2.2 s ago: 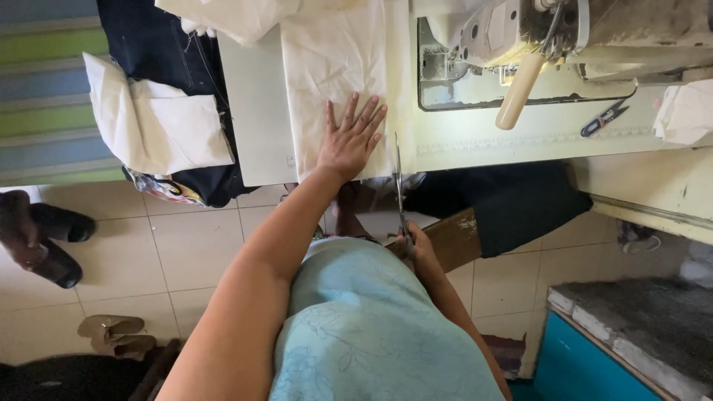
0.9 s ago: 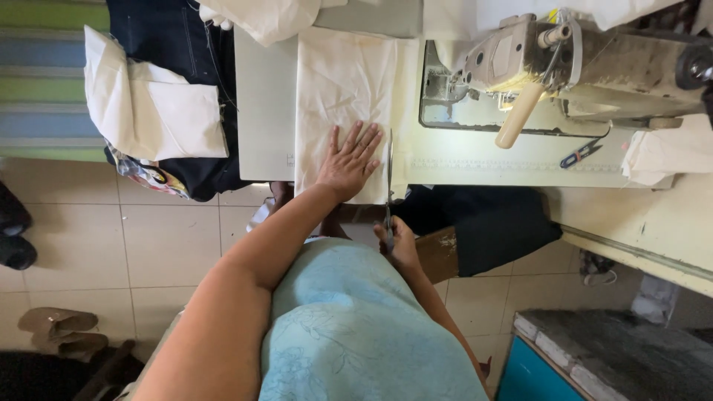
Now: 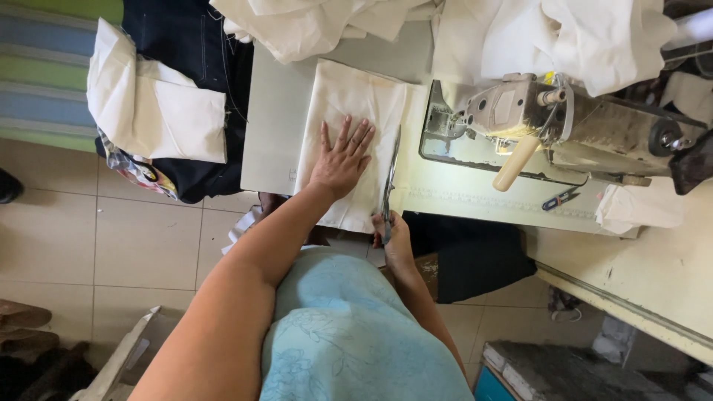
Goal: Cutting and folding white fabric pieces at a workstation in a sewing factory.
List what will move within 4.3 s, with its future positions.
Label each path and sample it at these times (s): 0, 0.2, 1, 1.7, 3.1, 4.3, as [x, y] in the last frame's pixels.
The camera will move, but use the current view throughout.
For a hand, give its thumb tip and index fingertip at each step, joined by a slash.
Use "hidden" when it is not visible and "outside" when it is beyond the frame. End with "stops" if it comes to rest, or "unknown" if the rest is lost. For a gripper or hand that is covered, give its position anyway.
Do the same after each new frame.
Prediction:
large metal scissors: [389, 196] [388, 198] [394, 167] [394, 159] [494, 223] [517, 191]
folded white fabric piece: [351, 145] [351, 147] [353, 153] [351, 149] outside outside
long white fabric piece: [150, 106] [150, 106] [150, 106] [150, 106] [150, 106] [178, 64]
left hand: [370, 159]/[374, 129] [380, 134]/[381, 127] [388, 134]/[392, 102] [385, 145]/[388, 112] outside [34, 0]/[57, 2]
right hand: [372, 212]/[378, 226] [371, 217]/[379, 231] [383, 183]/[383, 201] [378, 178]/[386, 192] [473, 220]/[478, 232] [229, 69]/[217, 36]

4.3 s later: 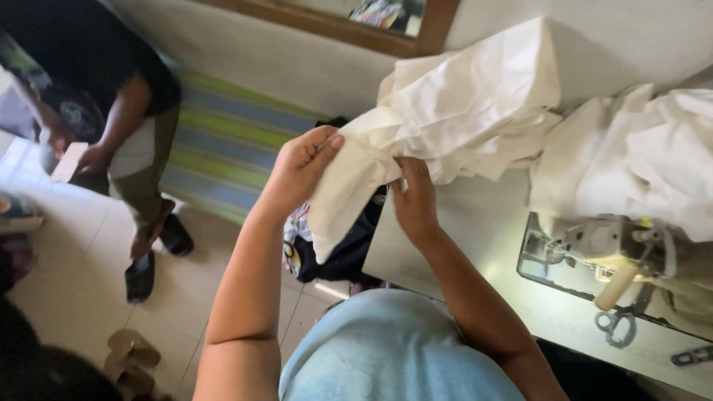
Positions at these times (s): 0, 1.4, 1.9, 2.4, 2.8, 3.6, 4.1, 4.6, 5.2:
long white fabric piece: [351, 173] [489, 127] [430, 206] [416, 253] [425, 252] [447, 270] [427, 221] [424, 198] [478, 158]
left hand: [347, 141]/[351, 142] [264, 69]/[258, 45] [297, 222]/[303, 224] [322, 236]/[322, 238] [338, 205]/[338, 208] [326, 244]/[325, 243] [468, 174]/[452, 147] [453, 151]/[481, 131] [289, 121]/[292, 110]
right hand: [393, 175]/[394, 159] outside [520, 327]/[512, 308] [503, 298]/[503, 298] [528, 282]/[532, 284] [576, 320]/[575, 335] [462, 265]/[472, 229] [455, 175]/[486, 134] outside

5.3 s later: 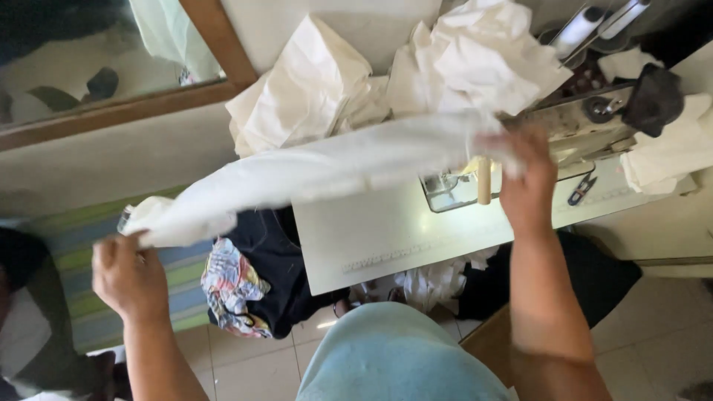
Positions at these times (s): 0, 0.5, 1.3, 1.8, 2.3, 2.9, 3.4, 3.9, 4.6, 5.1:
long white fabric piece: [323, 167] [350, 244] [349, 236] [358, 234] [381, 223] [409, 230] [413, 228] [419, 226] [419, 229] [414, 229]
left hand: [138, 252]/[143, 233] [238, 305]/[247, 291] [245, 234]/[247, 236] [259, 218]/[254, 219] [379, 231]/[388, 212] [349, 229]/[346, 211] [382, 220]/[379, 206] [377, 218]/[374, 207] [333, 247]/[329, 238] [324, 260]/[321, 251]
right hand: [492, 145]/[480, 141] [463, 243]/[462, 256] [442, 197]/[446, 208] [450, 199]/[452, 209] [455, 195]/[448, 201] [451, 218]/[457, 199] [437, 212]/[444, 197] [436, 212]/[444, 195] [462, 201]/[468, 185] [434, 215]/[437, 198]

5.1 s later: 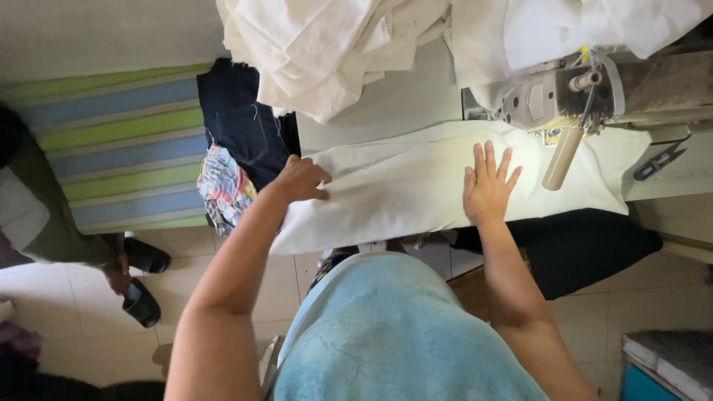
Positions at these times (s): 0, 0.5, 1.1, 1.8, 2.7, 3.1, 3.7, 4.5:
long white fabric piece: [440, 180] [452, 180] [437, 171] [365, 173] [422, 159] [419, 163] [411, 164] [403, 150]
left hand: [329, 196]/[327, 184] [312, 176]/[304, 165] [283, 198]/[300, 200] [161, 166]/[155, 171] [425, 230]/[436, 210] [421, 228]/[428, 207] [359, 247]/[358, 228] [315, 258]/[305, 245]
right hand: [468, 169]/[478, 147] [440, 167]/[443, 142] [455, 152]/[459, 130] [406, 193]/[413, 166] [464, 177]/[465, 157] [445, 192]/[450, 194] [436, 195]/[442, 191] [435, 177]/[437, 170]

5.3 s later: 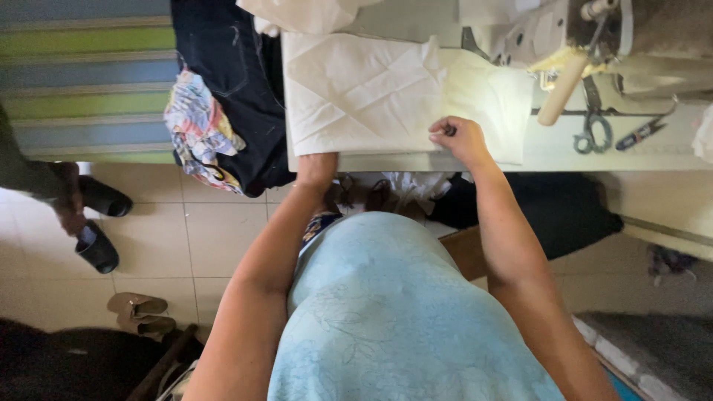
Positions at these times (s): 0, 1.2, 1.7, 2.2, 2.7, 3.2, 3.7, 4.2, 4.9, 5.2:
long white fabric piece: [401, 98] [402, 104] [396, 104] [403, 98] [404, 124] [402, 128] [409, 113] [404, 117] stops
left hand: [364, 159]/[354, 152] [302, 145]/[298, 122] [311, 166]/[285, 133] [300, 156]/[284, 131] [348, 123]/[351, 95] [345, 124]/[351, 99] [377, 126]/[380, 98] [399, 136]/[413, 112] [398, 140]/[397, 131] [395, 141]/[389, 138]
right hand: [429, 140]/[432, 131] [429, 141]/[432, 132] [432, 142]/[432, 132] [434, 141]/[435, 130] [425, 137]/[423, 123] [490, 130]/[502, 109] [384, 130]/[388, 100] [410, 89]/[429, 83] [415, 96]/[418, 92] [395, 105]/[394, 102]

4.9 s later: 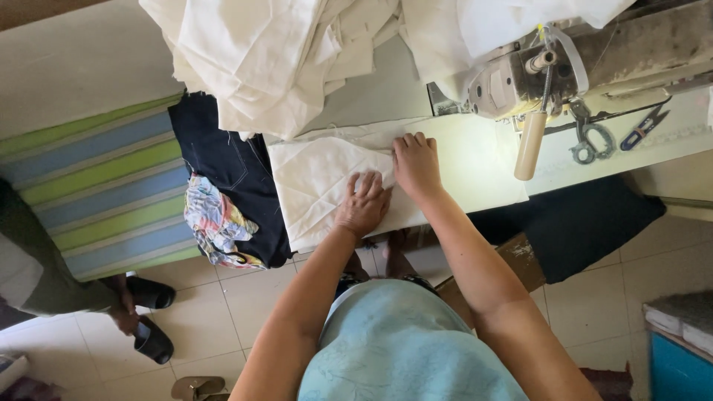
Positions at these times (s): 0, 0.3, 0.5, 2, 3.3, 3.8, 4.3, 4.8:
large metal scissors: [587, 133] [587, 133] [587, 133] [587, 133] [587, 133] [584, 132] [579, 172] [472, 272]
left hand: [391, 197]/[388, 189] [389, 199]/[383, 197] [386, 201]/[385, 196] [391, 201]/[389, 184] [293, 165]/[278, 140] [382, 192]/[380, 165] [411, 204]/[413, 177] [422, 213]/[419, 180]
right hand: [395, 155]/[397, 151] [378, 170]/[377, 167] [371, 171]/[375, 153] [424, 141]/[425, 135] [396, 169]/[400, 142] [585, 160]/[591, 147] [557, 190]/[566, 199] [477, 313]/[477, 295]

